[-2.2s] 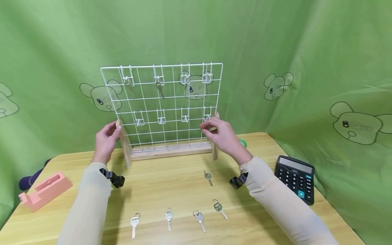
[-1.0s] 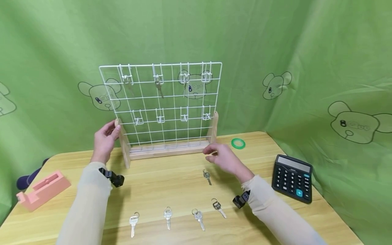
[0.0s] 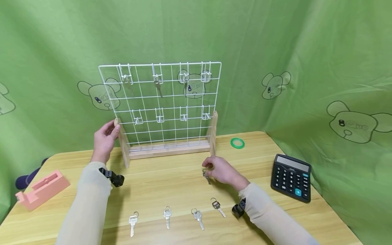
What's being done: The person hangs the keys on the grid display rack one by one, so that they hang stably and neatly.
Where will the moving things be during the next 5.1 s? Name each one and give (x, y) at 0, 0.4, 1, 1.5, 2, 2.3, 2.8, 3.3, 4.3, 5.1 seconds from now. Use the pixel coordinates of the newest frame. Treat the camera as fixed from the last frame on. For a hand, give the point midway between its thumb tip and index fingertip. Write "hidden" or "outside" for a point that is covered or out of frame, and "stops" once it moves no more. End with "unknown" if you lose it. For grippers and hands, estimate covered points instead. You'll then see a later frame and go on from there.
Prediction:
silver key with ring: (207, 176) (206, 175) (207, 177) (204, 174) (203, 170) (203, 165) (203, 159) (204, 153) (206, 137) (207, 125)
right hand: (213, 169) (213, 170) (214, 169) (214, 167) (213, 164) (213, 160) (214, 154) (214, 147) (217, 130) (218, 117)

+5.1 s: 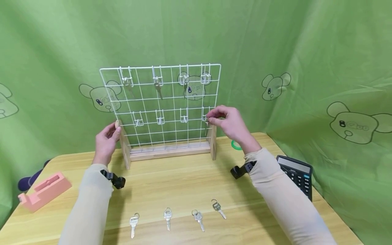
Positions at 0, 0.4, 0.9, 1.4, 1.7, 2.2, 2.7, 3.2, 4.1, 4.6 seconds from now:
silver key with ring: (207, 126) (208, 118) (208, 106) (210, 90) (212, 81) (210, 83) (206, 83) stops
right hand: (218, 118) (219, 110) (220, 98) (221, 83) (223, 75) (222, 78) (218, 103) (193, 142) (165, 178) (154, 197)

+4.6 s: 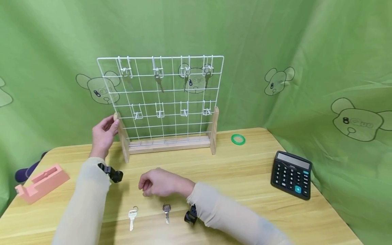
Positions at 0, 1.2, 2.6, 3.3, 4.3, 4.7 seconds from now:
silver key with ring: (132, 217) (132, 220) (133, 212) (136, 191) (137, 164) (139, 153)
right hand: (153, 191) (149, 206) (142, 201) (144, 184) (147, 156) (149, 145)

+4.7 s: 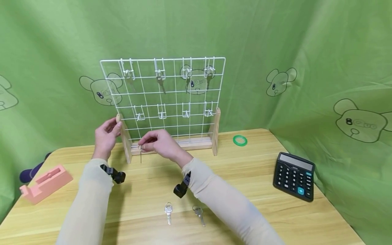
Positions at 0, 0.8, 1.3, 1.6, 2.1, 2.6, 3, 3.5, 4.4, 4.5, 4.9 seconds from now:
silver key with ring: (141, 154) (140, 142) (139, 131) (139, 130) (139, 127) (140, 127) (140, 123) stops
right hand: (151, 146) (151, 135) (149, 127) (148, 124) (149, 121) (151, 123) (154, 135) (163, 149) (179, 180) (179, 183) (179, 197)

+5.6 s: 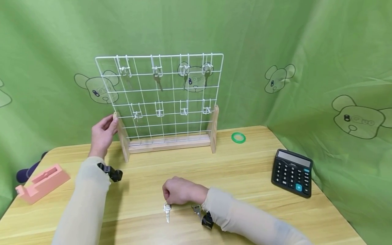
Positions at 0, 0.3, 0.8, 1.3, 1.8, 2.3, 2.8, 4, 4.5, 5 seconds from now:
silver key with ring: (167, 212) (168, 213) (166, 204) (164, 195) (163, 185) (163, 176) (164, 166) (164, 143) (160, 136) (163, 129)
right hand: (180, 199) (179, 200) (174, 194) (173, 186) (171, 177) (173, 167) (174, 160) (175, 136) (173, 128) (171, 122)

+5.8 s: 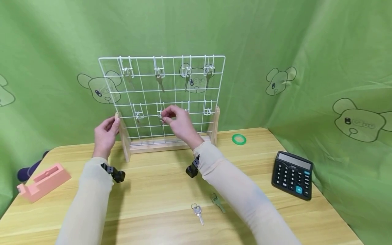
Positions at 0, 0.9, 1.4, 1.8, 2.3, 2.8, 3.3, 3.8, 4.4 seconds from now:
right hand: (173, 117) (184, 140) (190, 159) (195, 170) (204, 190) (204, 201) (203, 202) (202, 204) (201, 200)

